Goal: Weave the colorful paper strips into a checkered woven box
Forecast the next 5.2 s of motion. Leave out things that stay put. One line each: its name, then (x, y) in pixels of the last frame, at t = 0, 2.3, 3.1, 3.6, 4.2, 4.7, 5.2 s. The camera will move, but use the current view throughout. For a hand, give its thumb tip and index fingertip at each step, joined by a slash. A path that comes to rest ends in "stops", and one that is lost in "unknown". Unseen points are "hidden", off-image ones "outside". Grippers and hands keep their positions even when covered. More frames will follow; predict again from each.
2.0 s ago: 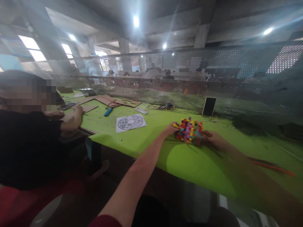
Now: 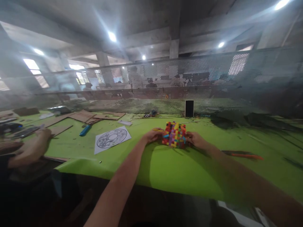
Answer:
colorful woven paper box: (175, 135) (173, 136) (170, 146) (170, 141) (173, 146) stops
left hand: (166, 133)/(164, 131) (166, 133)/(165, 132) (166, 129)/(168, 133) (165, 134)/(168, 125) (166, 137)/(169, 133) stops

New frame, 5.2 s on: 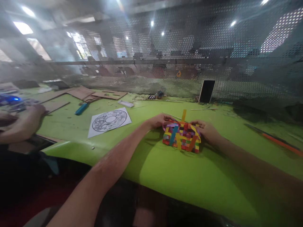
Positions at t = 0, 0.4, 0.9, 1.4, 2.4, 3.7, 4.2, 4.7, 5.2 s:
colorful woven paper box: (182, 136) (182, 134) (181, 135) (181, 138) (179, 138) (177, 139) (177, 137) (176, 134) (175, 126)
left hand: (175, 125)/(176, 122) (176, 121)/(171, 125) (175, 122)/(170, 126) (176, 129)/(175, 130) (175, 129)/(175, 128) (177, 129)/(174, 129) (177, 128)/(173, 128) (176, 125)/(173, 124) (172, 116)/(172, 113)

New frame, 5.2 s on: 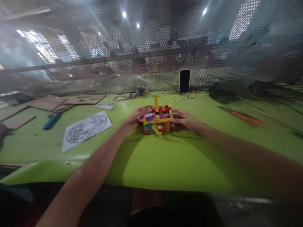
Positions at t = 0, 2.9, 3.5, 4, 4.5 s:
colorful woven paper box: (158, 120) (171, 113) (173, 111) stops
left hand: (154, 110)/(154, 107) (172, 122)/(168, 117) (170, 121)/(167, 119) (169, 121)/(166, 118) (167, 121)/(164, 117)
right hand: (170, 120)/(168, 111) (183, 116)/(179, 114) (187, 117)/(184, 114) (185, 119)/(182, 112) unknown

